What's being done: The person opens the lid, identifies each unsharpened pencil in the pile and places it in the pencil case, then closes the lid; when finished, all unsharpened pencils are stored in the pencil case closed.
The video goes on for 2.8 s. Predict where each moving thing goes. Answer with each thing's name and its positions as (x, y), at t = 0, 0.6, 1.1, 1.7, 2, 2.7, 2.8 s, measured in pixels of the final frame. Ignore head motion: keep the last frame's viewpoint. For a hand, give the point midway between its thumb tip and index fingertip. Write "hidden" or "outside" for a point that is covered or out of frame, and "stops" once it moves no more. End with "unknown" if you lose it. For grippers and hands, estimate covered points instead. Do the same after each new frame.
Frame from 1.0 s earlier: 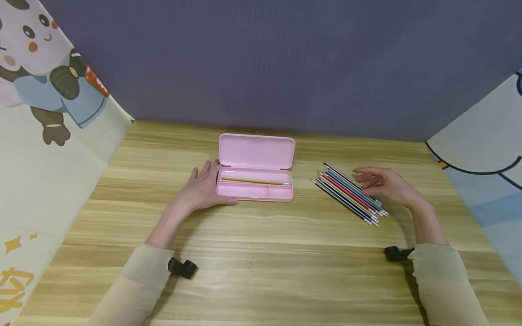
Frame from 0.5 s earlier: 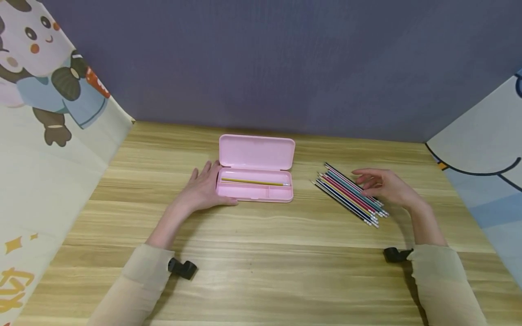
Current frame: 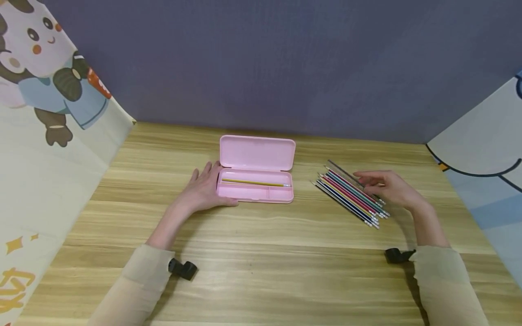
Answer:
black striped unsharpened pencil: (356, 182) (360, 172) (350, 159) (302, 143) (285, 142) (263, 161) (262, 163)
right hand: (363, 182) (366, 174) (355, 162) (306, 147) (290, 147) (269, 163) (268, 165)

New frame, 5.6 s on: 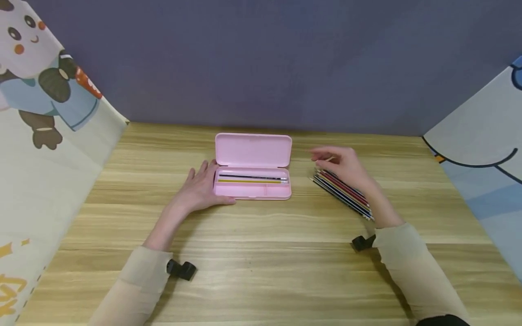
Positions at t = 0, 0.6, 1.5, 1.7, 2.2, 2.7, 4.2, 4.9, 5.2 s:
right hand: (316, 157) (345, 169) (360, 179) (360, 181) (359, 181) (359, 182) (359, 179) (357, 187) (357, 188)

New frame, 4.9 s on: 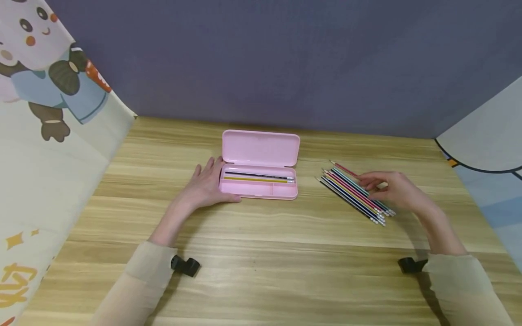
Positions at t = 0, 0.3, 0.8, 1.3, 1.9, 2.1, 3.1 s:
teal unsharpened pencil: (365, 191) (365, 191) (366, 186) (354, 168) (299, 152) (281, 153) (258, 171)
right hand: (368, 188) (367, 189) (370, 184) (357, 169) (304, 154) (286, 156) (265, 171)

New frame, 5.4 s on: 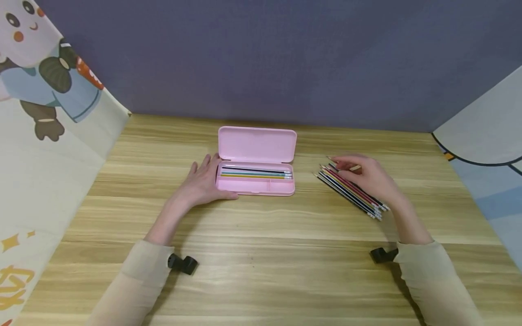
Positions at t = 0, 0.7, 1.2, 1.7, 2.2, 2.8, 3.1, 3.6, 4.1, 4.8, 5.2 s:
dark blue unsharpened pencil: (359, 187) (359, 187) (359, 187) (359, 187) (359, 187) (360, 185) (362, 182) (362, 176) (342, 156) (281, 145) (260, 165)
right hand: (338, 166) (359, 178) (361, 184) (362, 185) (362, 185) (363, 184) (365, 181) (365, 174) (345, 155) (285, 148) (264, 165)

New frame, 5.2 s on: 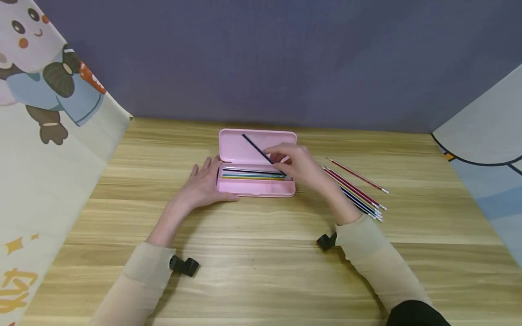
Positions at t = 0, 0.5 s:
dark blue unsharpened pencil: (267, 158) (256, 169)
right hand: (270, 159) (267, 170)

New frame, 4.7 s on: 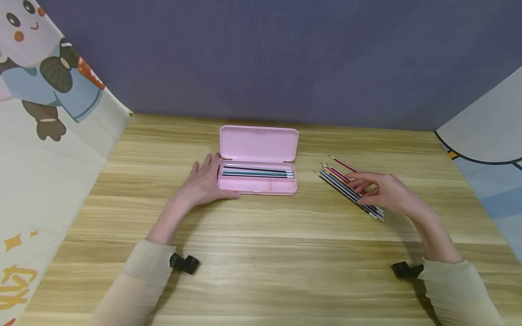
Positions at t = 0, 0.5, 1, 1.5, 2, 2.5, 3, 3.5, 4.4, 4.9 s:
dark blue striped unsharpened pencil: (352, 195) (352, 196) (351, 196) (352, 197) (352, 189) (339, 155) (300, 136) (266, 149) (257, 168) (257, 168)
right hand: (355, 190) (354, 192) (352, 195) (353, 194) (355, 187) (343, 157) (303, 138) (268, 147) (256, 169) (261, 165)

